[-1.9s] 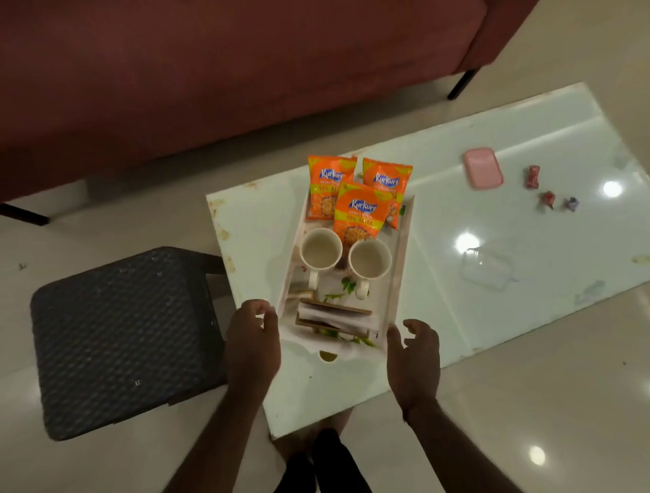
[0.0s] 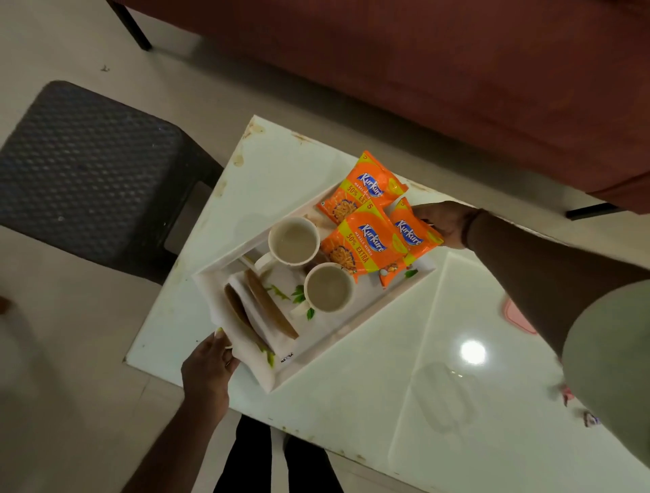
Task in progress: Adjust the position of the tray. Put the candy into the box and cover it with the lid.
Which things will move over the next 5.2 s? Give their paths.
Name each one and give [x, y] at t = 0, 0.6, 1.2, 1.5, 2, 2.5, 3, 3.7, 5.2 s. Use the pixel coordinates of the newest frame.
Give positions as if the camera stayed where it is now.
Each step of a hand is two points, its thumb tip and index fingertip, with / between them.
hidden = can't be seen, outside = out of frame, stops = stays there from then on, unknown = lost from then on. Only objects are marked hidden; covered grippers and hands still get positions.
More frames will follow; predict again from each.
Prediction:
white serving tray with mugs, snacks and tissues: [315, 282] [335, 252] [350, 255] stops
small clear plastic box: [443, 397] [443, 397] [443, 397] [443, 397] [443, 397] hidden hidden hidden [491, 383]
bunch of wrapped candies: [576, 405] [576, 405] [576, 405] [576, 405] [576, 405] [576, 405] [576, 405] [576, 405] [551, 394]
left hand: [219, 339]/[229, 331] [213, 241]/[218, 239] [258, 202]/[258, 205] [256, 208]/[257, 211] [248, 213]/[246, 205] [340, 304]/[337, 225] [469, 436]/[452, 330] outside/[509, 410] [514, 435]/[503, 358]
right hand: [408, 210]/[403, 222] [450, 244]/[438, 250] [457, 293]/[439, 296] [451, 292]/[435, 296] [463, 293]/[447, 295] [435, 353]/[527, 317] outside outside [550, 390]/[555, 400]

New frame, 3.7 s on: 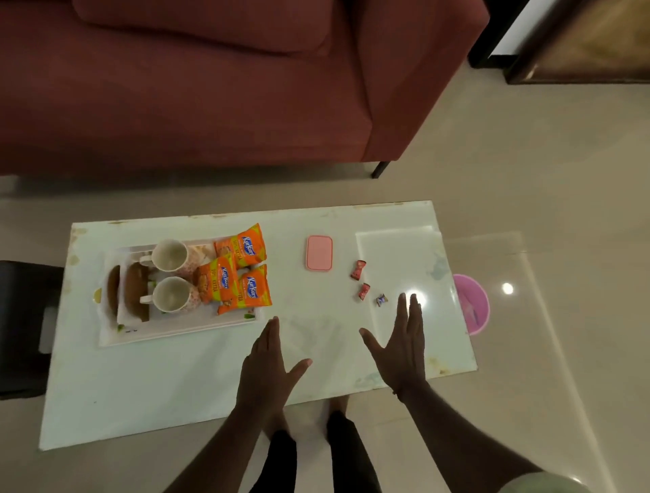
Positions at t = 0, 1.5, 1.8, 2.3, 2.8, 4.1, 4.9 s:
pink lid: [319, 253] [319, 253] [319, 253] [319, 253] [317, 249] [315, 316] [315, 317]
bunch of wrapped candies: [367, 288] [364, 299] [362, 290] [311, 317] [311, 317] hidden hidden
left hand: [310, 359]/[273, 320] [329, 334]/[305, 294] [328, 336]/[303, 295] [325, 331]/[307, 300] [325, 337]/[308, 295] [301, 313]/[298, 313] [298, 301]/[296, 301]
right hand: [362, 330]/[404, 295] [355, 297]/[362, 301] [350, 281]/[358, 295] [320, 292]/[308, 300] [302, 258]/[318, 243] [327, 305]/[326, 306] [319, 294]/[318, 298]

